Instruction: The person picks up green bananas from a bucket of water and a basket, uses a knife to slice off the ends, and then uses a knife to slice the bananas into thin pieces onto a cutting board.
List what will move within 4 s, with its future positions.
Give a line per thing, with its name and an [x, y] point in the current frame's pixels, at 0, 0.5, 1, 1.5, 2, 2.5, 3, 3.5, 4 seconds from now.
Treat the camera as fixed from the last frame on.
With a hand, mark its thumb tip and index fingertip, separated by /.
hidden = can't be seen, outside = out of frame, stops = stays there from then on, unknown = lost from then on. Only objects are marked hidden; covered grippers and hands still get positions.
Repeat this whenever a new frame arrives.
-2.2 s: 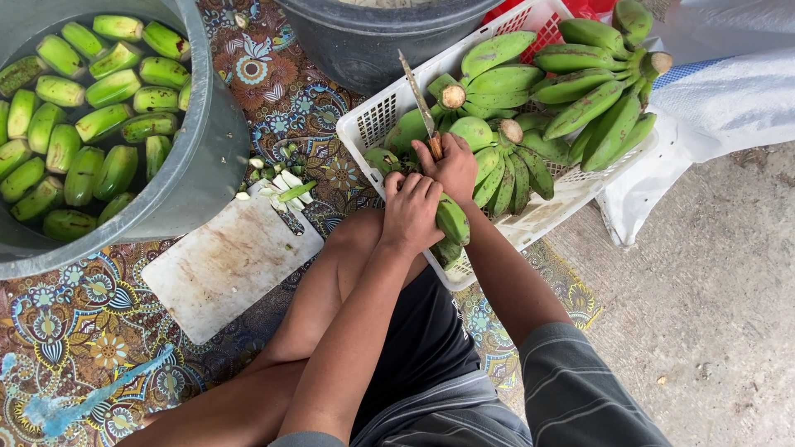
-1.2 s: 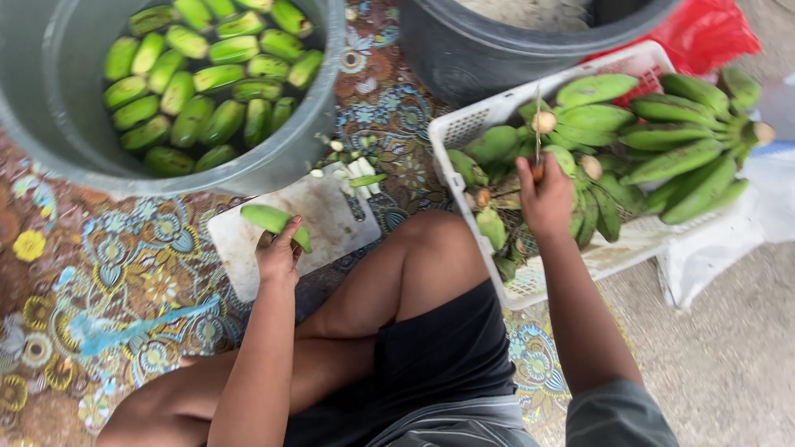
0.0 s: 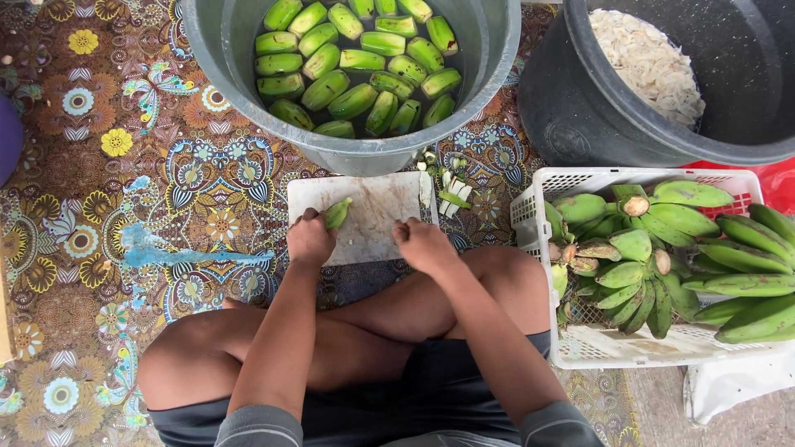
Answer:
knife with wooden handle: [389, 217] [367, 217] [359, 222] [360, 222] [369, 217] [365, 210] [364, 210] [357, 214] [356, 217]
left hand: [333, 233]/[324, 217] [342, 225]/[338, 208] [341, 218]/[334, 201] stops
right hand: [394, 230]/[401, 241] [370, 239]/[377, 231] [367, 243]/[374, 250] [367, 241]/[374, 249] [369, 238]/[377, 242] [373, 239]/[380, 233] [375, 236]/[380, 232] [370, 239]/[376, 235] [368, 243]/[379, 233]

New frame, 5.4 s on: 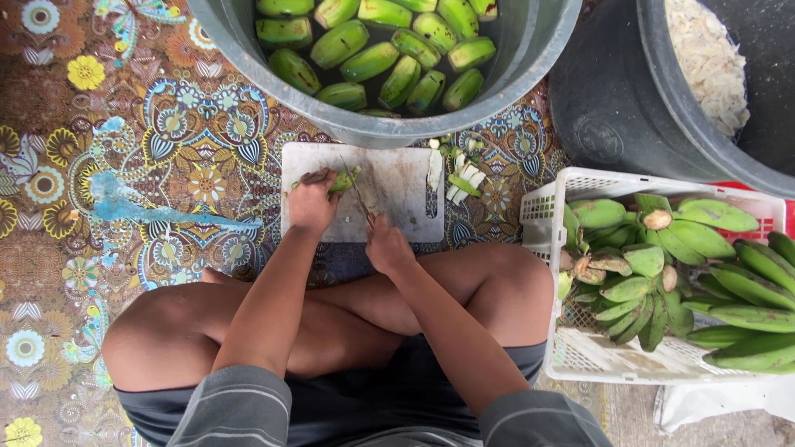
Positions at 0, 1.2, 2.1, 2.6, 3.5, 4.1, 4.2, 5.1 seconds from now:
right hand: [371, 232]/[382, 215] [370, 224]/[377, 222] [371, 234]/[379, 219] [357, 221]/[364, 219] [380, 222]/[388, 220] [371, 224]/[375, 228] [367, 222]/[373, 229] [364, 223]/[368, 230]

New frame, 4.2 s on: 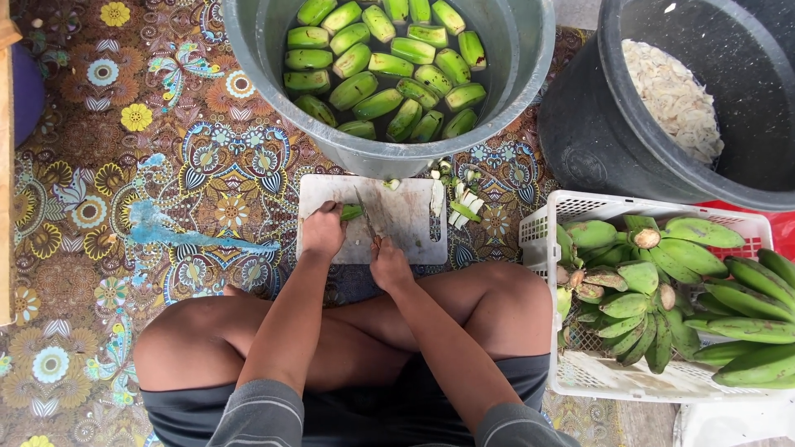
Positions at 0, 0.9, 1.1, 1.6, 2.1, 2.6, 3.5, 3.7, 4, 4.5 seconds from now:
knife with wooden handle: [369, 223] [364, 220] [362, 219] [363, 219] [364, 219] [363, 222] [374, 229] [399, 221] [442, 223] outside
green banana: [343, 214] [341, 212] [340, 211] [342, 212] [343, 213] [343, 213] [342, 209] [338, 209] [338, 181] [399, 67]
left hand: [345, 224]/[340, 206] [345, 223]/[339, 204] [344, 223]/[339, 204] [344, 223]/[339, 204] [345, 223]/[341, 205] [346, 223]/[342, 205] [343, 222]/[337, 204] [344, 218]/[333, 200] [343, 192]/[314, 161] [401, 74]/[392, 50]
right hand: [375, 243]/[381, 250] [373, 243]/[376, 251] [371, 243]/[375, 252] [371, 244]/[375, 252] [372, 242]/[374, 250] [369, 238]/[372, 249] [385, 257]/[392, 241] [411, 253]/[424, 235] [437, 256]/[459, 254] [469, 59]/[478, 65]

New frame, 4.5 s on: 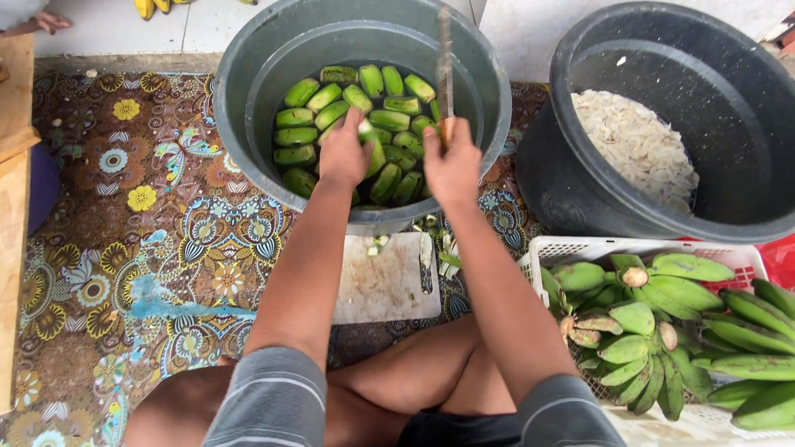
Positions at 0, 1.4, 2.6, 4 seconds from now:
knife with wooden handle: [446, 81] [662, 347] [605, 326] [424, 289]
green banana: [557, 347] [557, 347] [565, 357] [352, 277]
left hand: [371, 144]/[360, 126] [591, 333]/[597, 333] [579, 333]/[588, 315] [372, 295]/[354, 284]
right hand: [424, 131]/[434, 134] [618, 370]/[625, 378] [555, 367]/[584, 364] [420, 324]/[431, 318]

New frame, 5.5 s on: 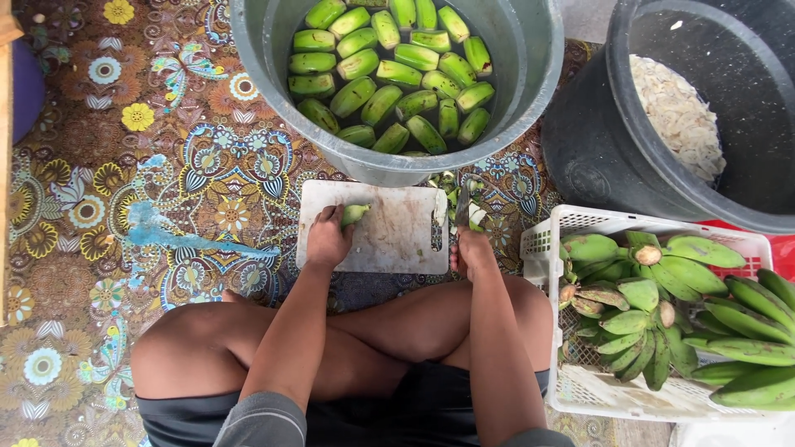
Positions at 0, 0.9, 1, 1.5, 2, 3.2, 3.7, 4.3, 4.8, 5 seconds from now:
knife with wooden handle: [462, 211] [368, 231] [368, 232] [368, 234] [367, 234] [369, 234] [365, 233] [377, 233] [373, 234] [375, 224]
green banana: [350, 215] [353, 220] [354, 219] [347, 216] [347, 215] [348, 214] [351, 214] [345, 212] [325, 216] [334, 221]
left hand: [350, 229]/[341, 207] [356, 231]/[352, 213] [355, 230]/[352, 212] [348, 225]/[342, 205] [349, 225]/[344, 206] [349, 224]/[343, 206] [351, 225]/[344, 207] [348, 221]/[341, 202] [330, 206]/[317, 205] [326, 215]/[297, 221]
right hand: [463, 228]/[453, 240] [374, 252]/[379, 263] [372, 254]/[378, 264] [370, 254]/[376, 261] [369, 252]/[373, 260] [372, 252]/[375, 262] [365, 246]/[370, 253] [380, 253]/[395, 246] [376, 259]/[388, 254] [380, 252]/[396, 242]

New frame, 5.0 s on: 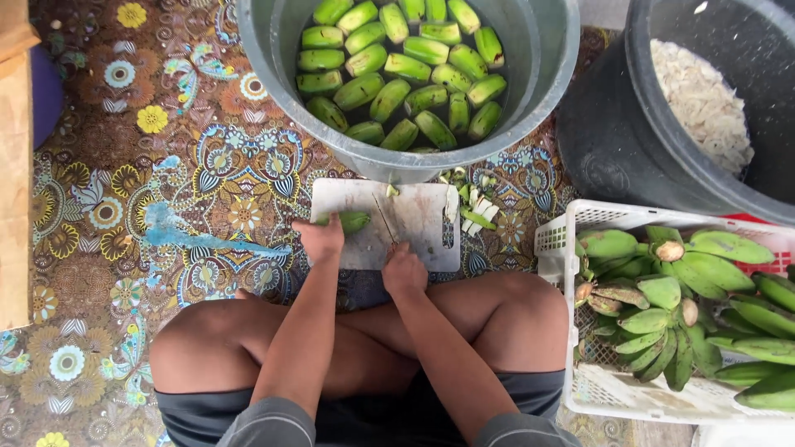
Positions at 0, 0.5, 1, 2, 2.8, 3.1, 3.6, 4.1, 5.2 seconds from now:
knife with wooden handle: [386, 225] [377, 231] [376, 241] [372, 235] [376, 240] [374, 236] [467, 210] [557, 189] outside
green banana: [345, 222] [356, 225] [353, 224] [354, 222] [355, 222] [354, 222] [355, 220] [448, 225] [382, 53]
left hand: [337, 216]/[309, 222] [354, 238]/[352, 215] [356, 237]/[349, 213] [355, 238]/[349, 216] [356, 237]/[351, 214] [356, 237]/[349, 213] [364, 231]/[351, 201] [456, 237]/[441, 211] [387, 52]/[381, 45]
right hand: [391, 253]/[408, 243] [385, 259]/[390, 262] [379, 261]/[385, 264] [376, 253]/[382, 258] [381, 256]/[386, 262] [378, 247]/[385, 252] [460, 228]/[485, 223] [524, 216]/[544, 211] [488, 60]/[509, 42]

